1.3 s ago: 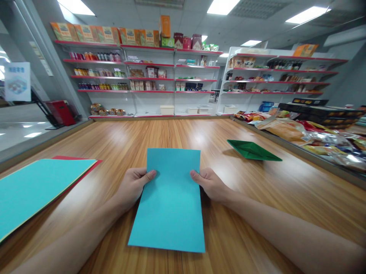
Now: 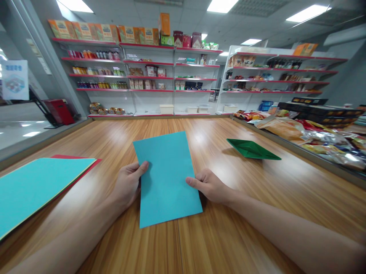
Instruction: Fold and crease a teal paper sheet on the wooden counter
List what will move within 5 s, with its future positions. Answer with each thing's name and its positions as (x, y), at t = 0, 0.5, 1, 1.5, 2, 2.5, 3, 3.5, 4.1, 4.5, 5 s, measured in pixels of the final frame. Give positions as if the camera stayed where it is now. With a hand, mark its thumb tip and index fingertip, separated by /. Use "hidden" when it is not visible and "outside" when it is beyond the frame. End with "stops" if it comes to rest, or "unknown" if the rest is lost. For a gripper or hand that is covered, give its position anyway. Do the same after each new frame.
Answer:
folded teal paper sheet: (167, 177) (164, 169) (165, 158) (160, 170) (165, 180) (162, 178) stops
left hand: (150, 164)/(153, 164) (151, 163)/(152, 163) (154, 165)/(156, 164) (154, 166)/(141, 147) (170, 189)/(174, 173) (173, 194)/(170, 171) (176, 207)/(188, 194) unknown
right hand: (186, 181)/(206, 189) (186, 181)/(205, 190) (188, 176)/(199, 195) (181, 188)/(196, 204) (186, 175)/(195, 194) (187, 193)/(189, 201) (190, 209)/(188, 210) (190, 212)/(187, 208) (188, 199)/(188, 195) (186, 192)/(187, 189) (183, 178)/(185, 177)

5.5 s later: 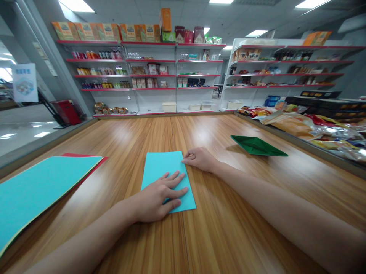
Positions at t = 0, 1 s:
folded teal paper sheet: (166, 177) (173, 183)
left hand: (178, 204)/(189, 194) (181, 215)/(196, 206)

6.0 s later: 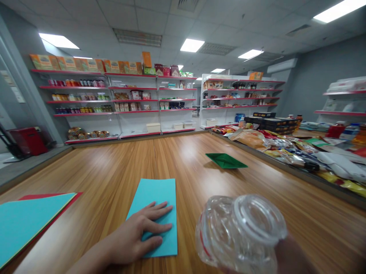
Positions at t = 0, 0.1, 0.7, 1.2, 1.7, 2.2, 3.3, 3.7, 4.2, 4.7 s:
folded teal paper sheet: (154, 210) (153, 210) (153, 210) (151, 207) (151, 206) (148, 204) (155, 202) (156, 205) (156, 214) (155, 216)
clear plastic water bottle: (239, 232) (246, 213) (285, 170) (293, 169) (305, 166) (305, 166) hidden hidden hidden hidden
left hand: (162, 244)/(174, 229) (161, 244)/(175, 230) (161, 244)/(174, 229) (161, 239)/(173, 224) (167, 236)/(174, 211) (168, 228)/(166, 197) (136, 188)/(136, 182) (138, 191)/(142, 198) (136, 189)/(139, 201) (139, 189)/(143, 199)
right hand: (225, 258)/(215, 208) (234, 236)/(225, 198) (278, 167)/(284, 168) unknown

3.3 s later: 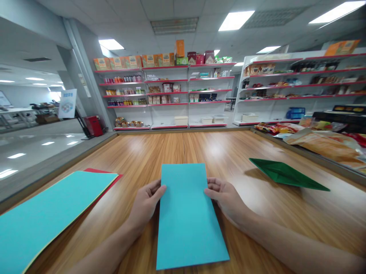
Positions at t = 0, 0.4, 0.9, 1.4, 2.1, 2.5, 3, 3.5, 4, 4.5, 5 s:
folded teal paper sheet: (186, 207) (188, 212) (189, 223) (188, 226) (186, 229) (180, 224) (180, 217) (180, 202) (179, 200) (174, 191) (172, 177)
left hand: (168, 188)/(167, 179) (171, 192)/(173, 198) (168, 189)/(170, 202) (172, 190)/(174, 200) (172, 192)/(170, 205) (167, 188)/(164, 200) (164, 185)/(161, 198) (166, 187)/(167, 198) (162, 183)/(165, 188) (157, 181)/(162, 182) (164, 187)/(163, 181)
right hand: (204, 192)/(202, 184) (203, 187)/(199, 191) (204, 187)/(200, 197) (210, 181)/(204, 195) (210, 180)/(207, 195) (203, 189)/(209, 208) (201, 196)/(214, 217) (203, 196)/(214, 218) (200, 209)/(219, 224) (196, 209)/(208, 237) (203, 186)/(203, 193)

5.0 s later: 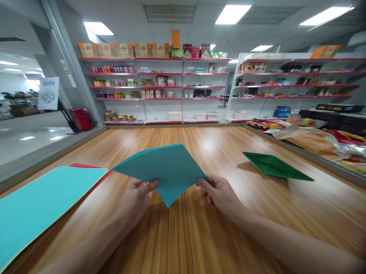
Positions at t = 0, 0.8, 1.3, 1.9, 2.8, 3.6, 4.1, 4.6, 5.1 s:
folded teal paper sheet: (167, 169) (182, 212) (191, 208) (192, 198) (190, 185) (174, 175) (182, 183) (187, 198) (188, 200)
left hand: (159, 180)/(157, 173) (169, 186)/(170, 186) (165, 184)/(164, 200) (172, 189)/(172, 204) (173, 189)/(174, 198) (154, 179)/(152, 190) (161, 182)/(157, 193) (167, 187)/(163, 200) (169, 187)/(166, 199)
right hand: (198, 178)/(198, 185) (197, 186)/(193, 191) (200, 180)/(197, 187) (200, 180)/(197, 178) (198, 186)/(194, 176) (192, 205)/(198, 220) (199, 188)/(195, 198) (206, 174)/(202, 177) (214, 164)/(209, 170)

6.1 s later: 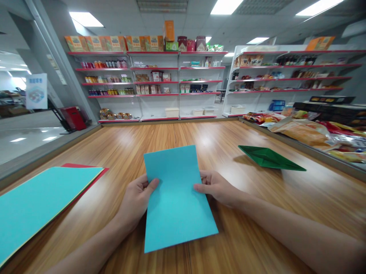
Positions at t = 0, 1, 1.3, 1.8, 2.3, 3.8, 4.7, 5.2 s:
folded teal paper sheet: (176, 193) (165, 173) (177, 185) (184, 203) (172, 169) (171, 179) (182, 199) (166, 181)
left hand: (162, 181)/(163, 179) (159, 179)/(155, 172) (167, 187)/(166, 181) (173, 197)/(176, 190) (164, 179)/(161, 176) (178, 231)/(197, 218) (189, 260)/(201, 247) (173, 208)/(184, 203)
right hand: (195, 187)/(189, 182) (192, 193)/(183, 179) (196, 176)/(195, 187) (209, 158)/(211, 174) (194, 191)/(196, 197) (189, 197)/(189, 199) (208, 162)/(208, 160) (189, 189)/(185, 202)

